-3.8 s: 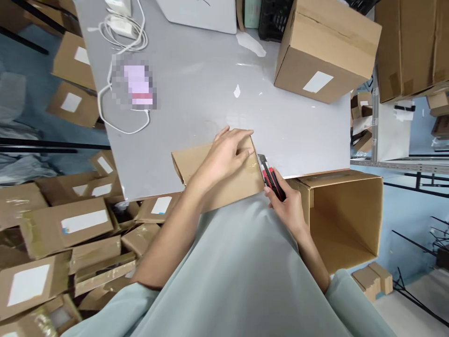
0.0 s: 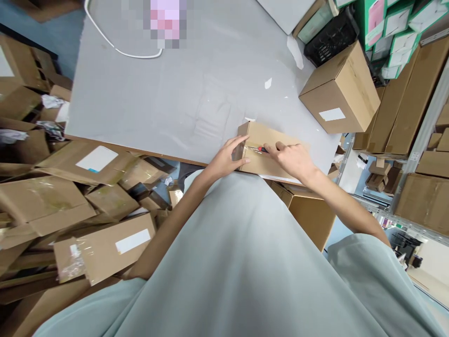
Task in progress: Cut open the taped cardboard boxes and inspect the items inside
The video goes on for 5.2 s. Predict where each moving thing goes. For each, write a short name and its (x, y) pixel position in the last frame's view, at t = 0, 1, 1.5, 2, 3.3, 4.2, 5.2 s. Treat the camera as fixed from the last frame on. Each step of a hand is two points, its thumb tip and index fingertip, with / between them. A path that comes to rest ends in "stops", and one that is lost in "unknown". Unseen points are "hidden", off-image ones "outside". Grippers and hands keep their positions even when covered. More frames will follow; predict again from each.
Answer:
small taped cardboard box: (270, 152) (271, 154) (254, 154) (271, 151) (279, 151) (283, 153) (265, 154)
red and black utility knife: (261, 149) (331, 173) (310, 171) (315, 148) (266, 166) (272, 178) (313, 167)
left hand: (251, 160)/(249, 135) (248, 157)/(241, 134) (212, 143)/(203, 129) (250, 152)/(245, 140) (259, 140)/(255, 128) (262, 144)/(258, 131) (252, 123)/(245, 98)
right hand: (278, 152)/(269, 147) (326, 174)/(326, 173) (296, 165)/(291, 171) (306, 153)/(303, 147) (275, 187)/(265, 165) (283, 200)/(269, 179) (292, 171)/(285, 162)

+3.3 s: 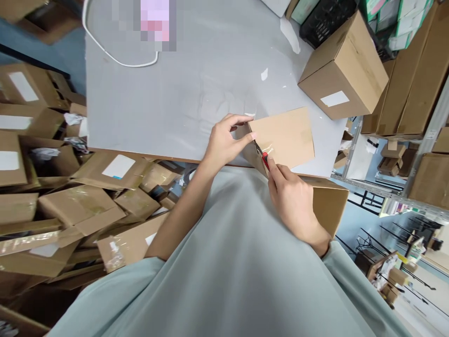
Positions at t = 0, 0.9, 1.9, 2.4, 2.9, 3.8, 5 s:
small taped cardboard box: (279, 142) (283, 145) (266, 147) (265, 151) (262, 150) (255, 149) (261, 151)
red and black utility knife: (265, 158) (269, 169) (311, 155) (316, 165) (321, 165) (307, 167) (300, 157)
left hand: (257, 133)/(254, 121) (262, 137)/(256, 125) (249, 117)/(240, 92) (299, 144)/(300, 139) (291, 144)/(296, 135) (287, 144)/(295, 134) (246, 142)/(222, 111)
right hand: (278, 178)/(267, 158) (286, 190)/(272, 171) (294, 161)/(288, 153) (287, 169)/(290, 157) (302, 171)/(308, 156) (293, 182)/(292, 161) (295, 156)/(292, 157)

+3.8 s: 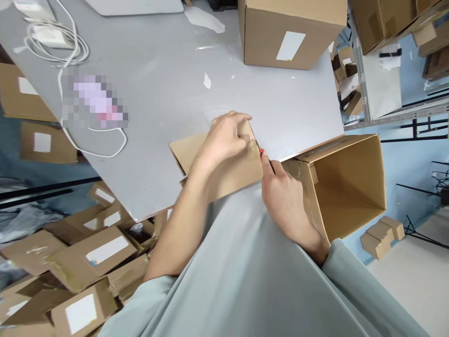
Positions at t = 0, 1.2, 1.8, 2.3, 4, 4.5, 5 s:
small taped cardboard box: (217, 164) (223, 162) (183, 169) (230, 140) (228, 137) (230, 143) (224, 142)
red and black utility knife: (265, 157) (283, 135) (288, 144) stops
white foam packing sheet: hidden hidden hidden hidden (235, 114) (246, 119) hidden
left hand: (247, 137)/(252, 120) (200, 164)/(159, 152) (110, 186)/(124, 189) (193, 141)/(193, 143) (242, 126)/(236, 124) (233, 140)/(229, 138) (141, 108)/(144, 112)
right hand: (270, 176)/(261, 153) (282, 136)/(282, 137) (233, 139)/(229, 146) (266, 129)/(266, 125) (261, 134)/(264, 125) (258, 145)/(264, 121) (270, 121)/(268, 123)

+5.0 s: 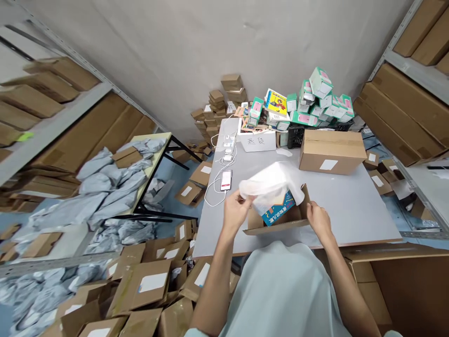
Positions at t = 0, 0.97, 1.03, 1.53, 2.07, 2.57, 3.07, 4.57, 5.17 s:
small taped cardboard box: (277, 213) (275, 222) stops
white foam packing sheet: (272, 183) (237, 196) (235, 185) (279, 197) (280, 217) stops
blue illustrated children's book: (278, 209) (311, 188) (320, 187) (338, 197) (327, 214) (281, 209) (274, 195) (289, 193) (280, 200)
left hand: (255, 194)/(253, 195) (229, 209)/(225, 205) (226, 211)/(224, 208) (278, 209)/(277, 207) (292, 200)/(292, 212) (275, 219)/(277, 214) (276, 216)/(272, 207) (268, 216)/(262, 198) (273, 230)/(273, 219)
right hand: (310, 205)/(308, 206) (333, 195)/(327, 187) (344, 194)/(336, 186) (373, 204)/(357, 191) (356, 205)/(346, 203) (304, 203)/(298, 199) (280, 223)/(285, 201) (299, 203)/(293, 197) (291, 210)/(285, 200)

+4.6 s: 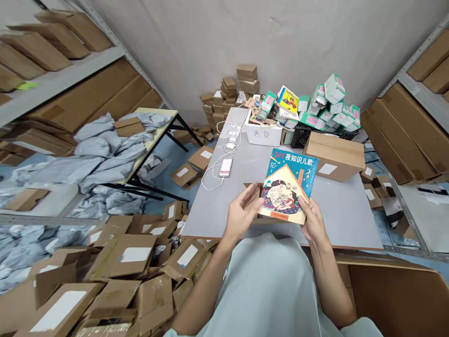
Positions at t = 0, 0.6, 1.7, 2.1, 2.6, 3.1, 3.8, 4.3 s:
blue illustrated children's book: (288, 185) (279, 191) (277, 196) (285, 184) (285, 200) (280, 212) (281, 170) (277, 166)
left hand: (267, 202)/(262, 187) (269, 215)/(270, 207) (268, 210)/(269, 205) (273, 208)/(274, 195) (270, 205)/(273, 198) (253, 198)/(265, 197) (301, 192)/(300, 179) (270, 173)/(268, 169)
right hand: (298, 195)/(292, 190) (290, 200)/(284, 192) (288, 200)/(282, 193) (274, 204)/(279, 189) (293, 206)/(285, 199) (291, 214)/(281, 208) unknown

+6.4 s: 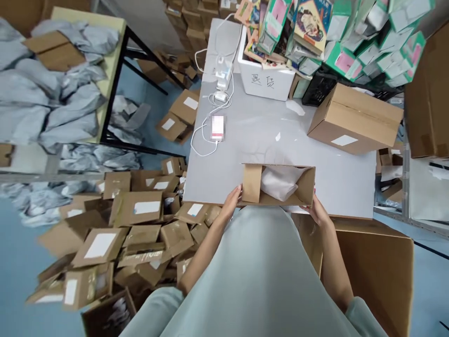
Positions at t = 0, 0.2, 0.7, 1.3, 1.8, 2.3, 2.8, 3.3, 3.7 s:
small taped cardboard box: (278, 185) (278, 187) (193, 267) outside (170, 274) (170, 274) hidden hidden hidden
white foam packing sheet: (281, 182) (278, 179) (238, 192) (177, 319) (169, 264) (169, 264) hidden hidden hidden
left hand: (241, 184)/(247, 184) (236, 191)/(242, 187) (175, 280)/(188, 253) outside outside unknown
right hand: (311, 189)/(303, 187) (307, 189)/(298, 188) (258, 209)/(252, 199) outside outside (238, 258)/(242, 248) (355, 218)/(344, 211) (359, 217)/(344, 211) (344, 315)/(330, 297)

